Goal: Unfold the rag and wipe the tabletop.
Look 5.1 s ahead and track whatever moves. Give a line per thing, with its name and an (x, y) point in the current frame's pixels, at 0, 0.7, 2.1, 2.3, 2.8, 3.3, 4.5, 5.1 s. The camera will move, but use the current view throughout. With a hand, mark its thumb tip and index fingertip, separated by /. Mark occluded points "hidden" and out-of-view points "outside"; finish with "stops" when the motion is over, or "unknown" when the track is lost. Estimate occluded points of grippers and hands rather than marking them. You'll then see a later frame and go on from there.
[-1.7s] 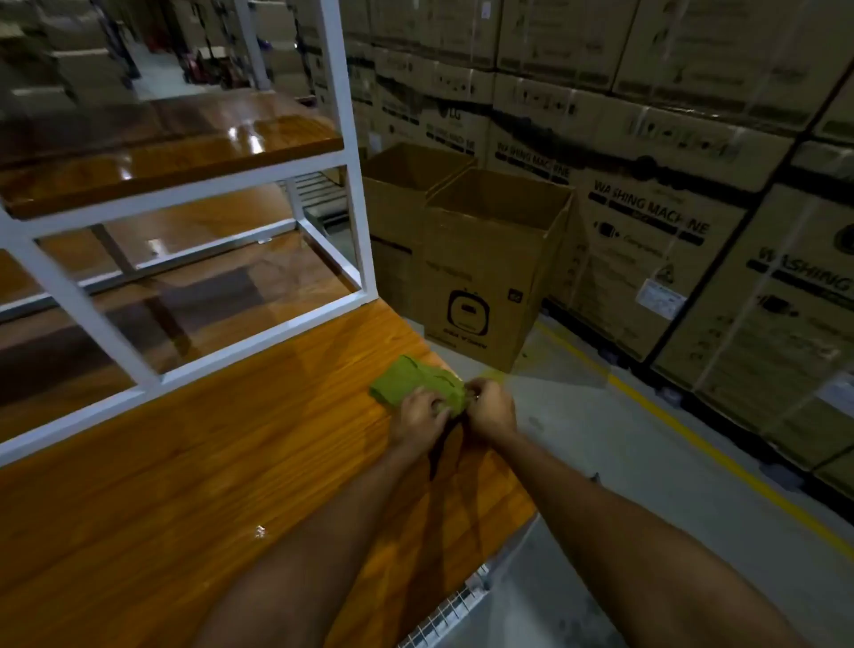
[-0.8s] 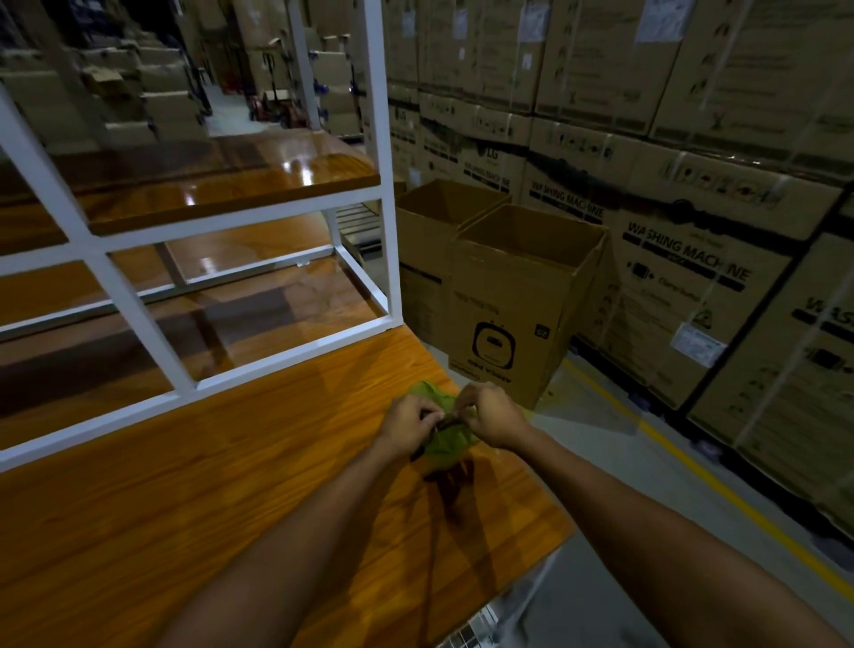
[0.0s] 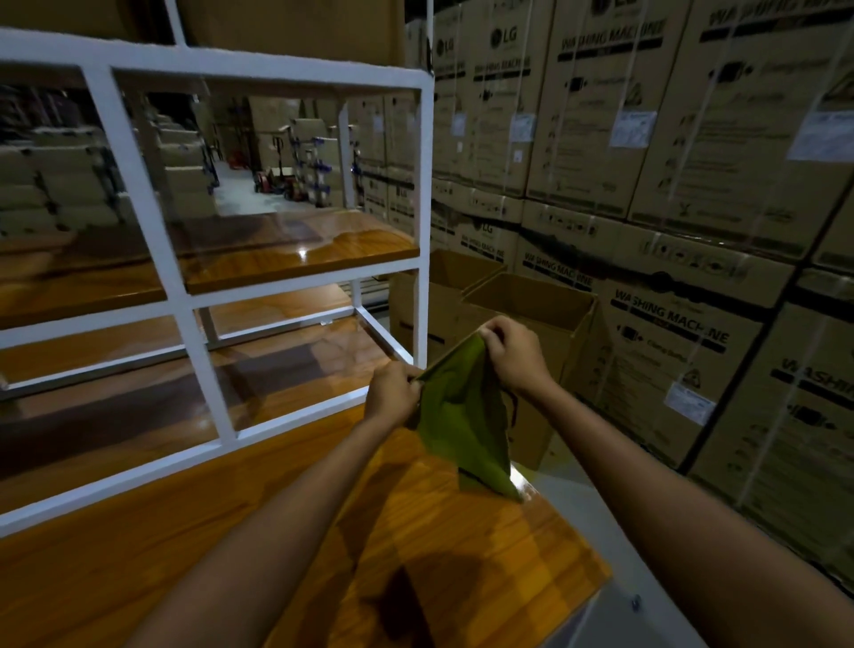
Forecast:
green rag: (464, 412) (446, 374) (450, 507) (449, 511) (449, 506) (450, 521) (532, 567) (494, 526)
left hand: (417, 380)/(430, 384) (410, 290)/(416, 294) (419, 603)/(420, 603) (432, 549)/(422, 543) (437, 495)/(425, 466) (442, 521)/(429, 488) (541, 580)/(523, 534) (490, 523)/(477, 490)
right hand: (484, 327)/(476, 334) (541, 283)/(530, 289) (530, 560)/(543, 575) (510, 546)/(528, 555) (459, 497)/(461, 473) (450, 521)/(446, 490) (539, 584)/(532, 540) (496, 527)/(490, 491)

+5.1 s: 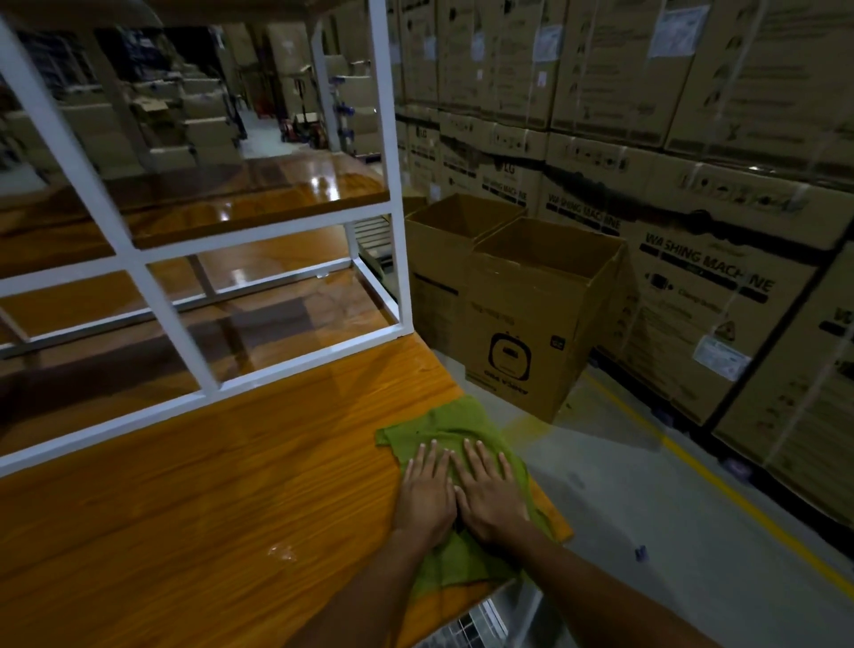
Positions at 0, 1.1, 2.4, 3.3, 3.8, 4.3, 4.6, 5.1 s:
green rag: (456, 481) (484, 517) (440, 534) (439, 452) (418, 406) (404, 380) (391, 382) (381, 382)
left hand: (451, 478)/(444, 445) (504, 514)/(480, 468) (456, 523)/(434, 477) (446, 427)/(434, 401) (421, 384)/(411, 366) (401, 359)/(396, 344) (386, 358)/(377, 346) (377, 358)/(358, 355)
right hand: (456, 483)/(457, 447) (490, 522)/(487, 476) (441, 538)/(453, 488) (435, 442)/(443, 408) (412, 398)/(417, 370) (399, 368)/(407, 344) (383, 368)/(391, 347) (376, 370)/(379, 351)

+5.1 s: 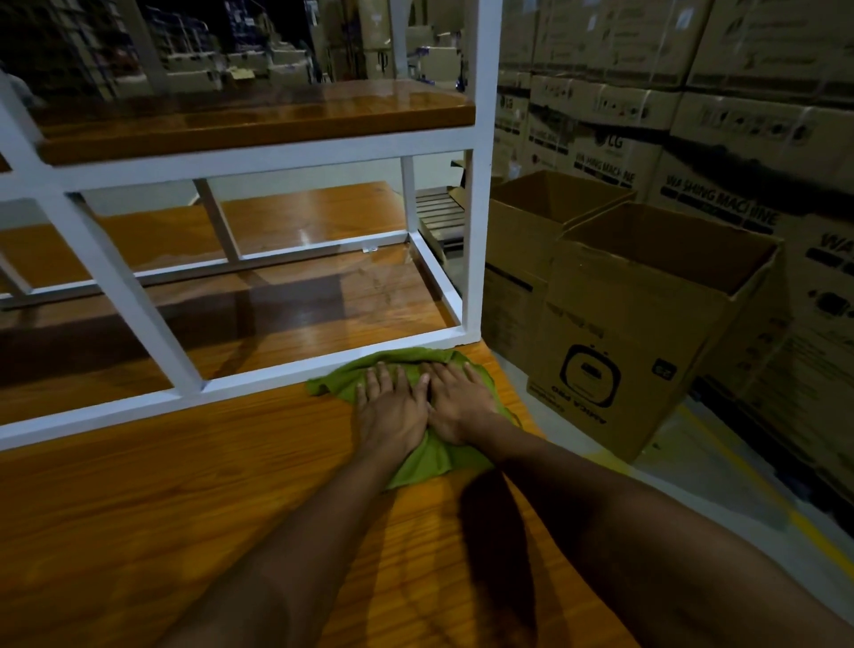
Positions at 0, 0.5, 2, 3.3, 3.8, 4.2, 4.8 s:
green rag: (424, 410) (454, 406) (422, 400) outside outside outside outside
left hand: (422, 375)/(395, 363) (454, 381)/(443, 359) (422, 394)/(423, 364) outside/(363, 554) outside outside outside/(373, 598)
right hand: (419, 392)/(427, 361) (451, 385)/(468, 354) (429, 386)/(463, 360) outside/(418, 565) outside outside outside/(399, 616)

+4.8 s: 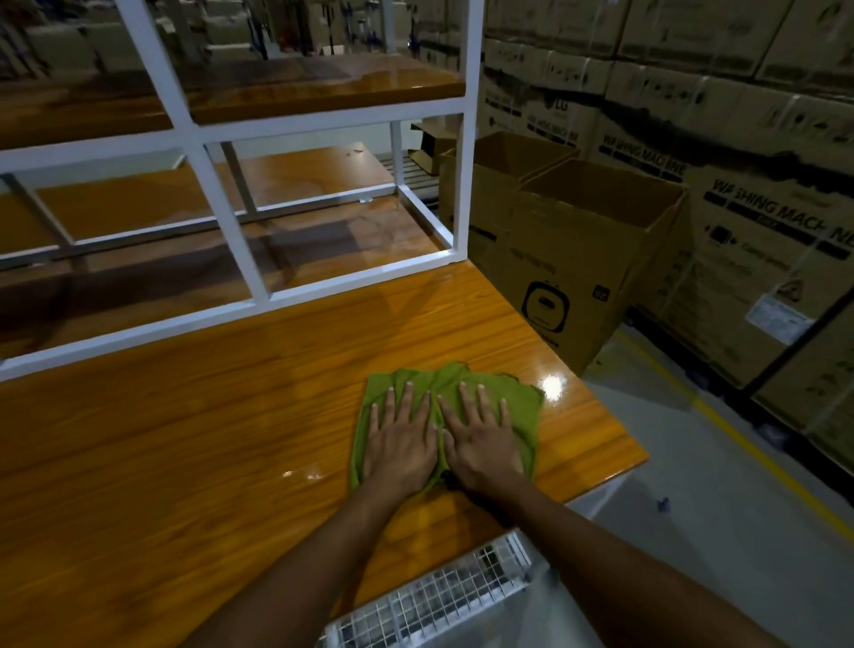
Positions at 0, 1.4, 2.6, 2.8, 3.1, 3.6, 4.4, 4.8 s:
green rag: (442, 428) (508, 373) (559, 446) (556, 429) (526, 384) (477, 319) (414, 300) (362, 315)
left hand: (435, 420)/(425, 388) (506, 359)/(498, 335) (562, 438)/(546, 398) (560, 422)/(547, 383) (527, 374)/(515, 344) (479, 309)/(472, 287) (406, 293)/(407, 274) (355, 308)/(353, 288)
right hand: (444, 429)/(443, 391) (510, 365)/(517, 338) (567, 437)/(573, 406) (566, 422)/(578, 390) (529, 375)/(539, 346) (481, 310)/(492, 290) (410, 292)/(419, 272) (359, 310)/(366, 287)

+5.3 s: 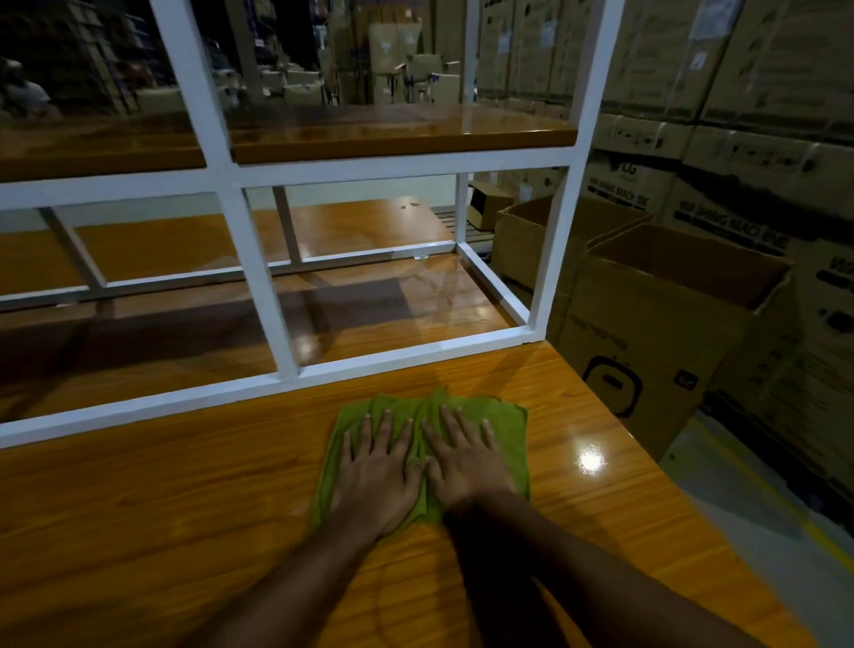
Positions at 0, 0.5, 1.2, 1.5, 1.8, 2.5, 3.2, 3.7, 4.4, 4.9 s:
green rag: (423, 461) (492, 399) (361, 445) (379, 503) (459, 506) (442, 497) (518, 586) (530, 519) (407, 616) outside
left hand: (422, 453)/(409, 412) (484, 390)/(477, 363) (350, 446)/(346, 407) (373, 506)/(363, 450) (457, 503)/(441, 453) (429, 500)/(418, 450) (516, 580)/(485, 511) (519, 512)/(502, 462) (397, 612)/(379, 540) outside/(447, 619)
right hand: (428, 458)/(423, 415) (485, 388)/(493, 361) (360, 441)/(371, 402) (382, 498)/(387, 448) (464, 502)/(464, 452) (439, 503)/(451, 450) (531, 597)/(524, 516) (527, 516)/(531, 460) (407, 624)/(422, 544) outside/(492, 642)

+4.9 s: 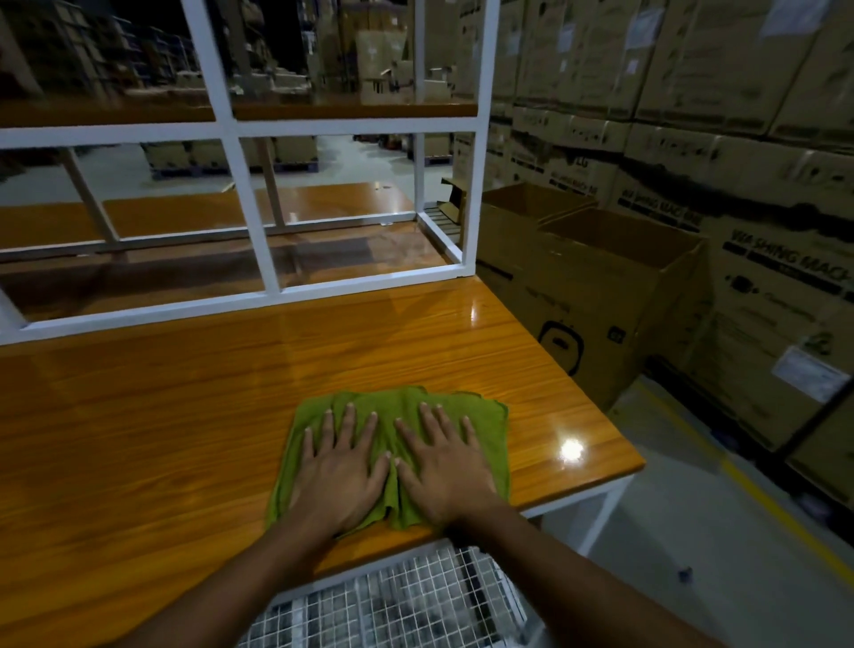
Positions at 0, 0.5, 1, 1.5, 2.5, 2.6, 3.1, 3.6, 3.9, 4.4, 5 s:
green rag: (392, 458) (460, 403) (360, 426) (304, 500) (484, 437) (451, 438) (239, 477) (161, 533) (221, 519) (395, 424) (349, 400)
left hand: (388, 451)/(372, 406) (450, 388)/(440, 362) (346, 412)/(341, 384) (300, 484)/(283, 442) (471, 417)/(460, 386) (436, 419)/(427, 386) (223, 462)/(219, 423) (150, 506)/(134, 466) (211, 494)/(186, 457) (390, 403)/(367, 375) (337, 381)/(334, 356)
right hand: (396, 456)/(399, 412) (455, 392)/(463, 363) (350, 416)/(366, 384) (303, 492)/(311, 445) (480, 423)/(497, 391) (443, 425)/(464, 393) (222, 467)/(259, 423) (151, 524)/(176, 469) (217, 508)/(225, 460) (399, 416)/(396, 381) (337, 386)/(361, 360)

